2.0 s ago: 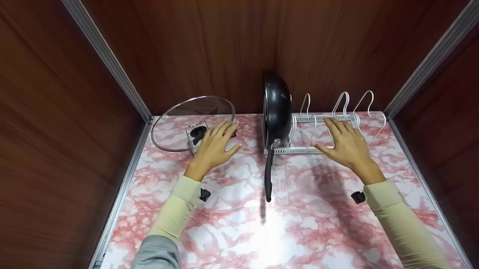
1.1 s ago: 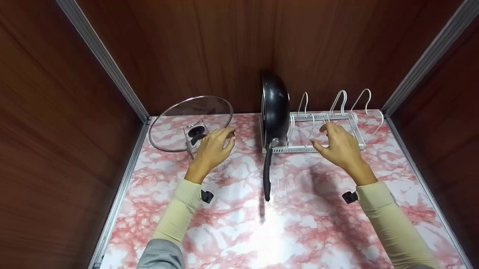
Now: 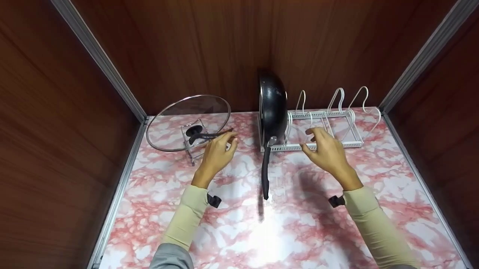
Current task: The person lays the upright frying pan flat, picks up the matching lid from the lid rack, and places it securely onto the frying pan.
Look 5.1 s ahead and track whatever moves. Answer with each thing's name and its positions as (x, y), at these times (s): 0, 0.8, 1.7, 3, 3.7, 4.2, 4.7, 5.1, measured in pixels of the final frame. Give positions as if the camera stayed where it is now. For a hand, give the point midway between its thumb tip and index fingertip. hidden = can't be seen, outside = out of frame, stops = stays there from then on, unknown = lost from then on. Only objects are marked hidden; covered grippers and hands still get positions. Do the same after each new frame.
left hand: (242, 134) (250, 138) (255, 143) (267, 151) (269, 150) (272, 153) (276, 154) (277, 153)
right hand: (308, 137) (296, 141) (286, 149) (271, 162) (266, 168) (264, 167) (264, 170) (263, 172)

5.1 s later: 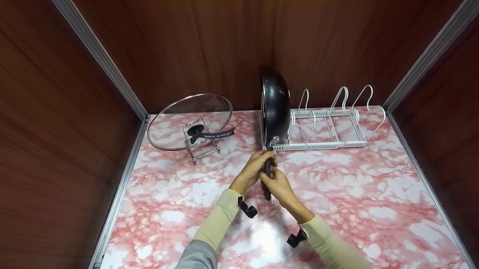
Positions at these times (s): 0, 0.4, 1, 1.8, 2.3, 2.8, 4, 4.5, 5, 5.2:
black frying pan: (275, 109) (275, 109) (275, 109) (275, 108) (275, 108) (275, 107) (275, 105) (274, 101) (276, 95) (276, 94)

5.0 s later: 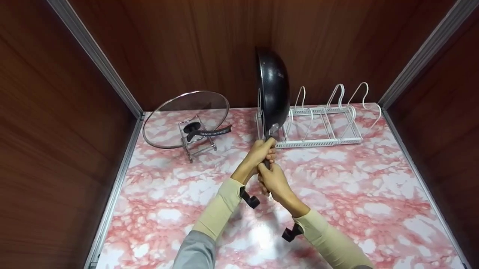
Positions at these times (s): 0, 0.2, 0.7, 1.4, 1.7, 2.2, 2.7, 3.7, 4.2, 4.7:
black frying pan: (273, 92) (273, 91) (274, 86) (277, 81) (278, 78) (278, 75) (279, 73) (281, 68) (280, 66) (281, 64)
left hand: (278, 143) (278, 142) (281, 139) (284, 137) (283, 138) (284, 136) (285, 135) stops
right hand: (263, 168) (263, 167) (265, 165) (267, 164) (268, 164) (269, 163) (270, 162) stops

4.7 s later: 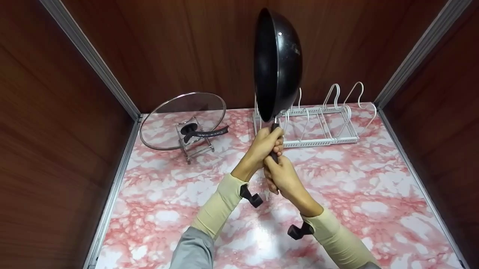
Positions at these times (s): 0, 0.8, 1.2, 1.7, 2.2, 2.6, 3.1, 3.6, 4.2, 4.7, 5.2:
black frying pan: (277, 64) (274, 64) (273, 65) (271, 65) (268, 71) (266, 71) (267, 73) (272, 71) (274, 74) (272, 77) (271, 80)
right hand: (270, 162) (269, 165) (270, 166) (270, 166) (270, 168) (269, 168) (268, 168) (267, 168) (263, 169) stops

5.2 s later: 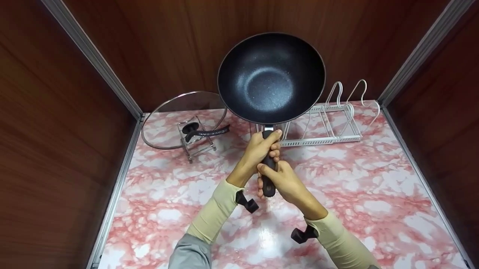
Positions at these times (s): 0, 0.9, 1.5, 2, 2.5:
black frying pan: (272, 78) (272, 81) (273, 84) (272, 86) (274, 89)
left hand: (281, 134) (279, 136) (279, 139) (276, 141) (276, 143)
right hand: (261, 170) (260, 172) (270, 164) (293, 137) (325, 89)

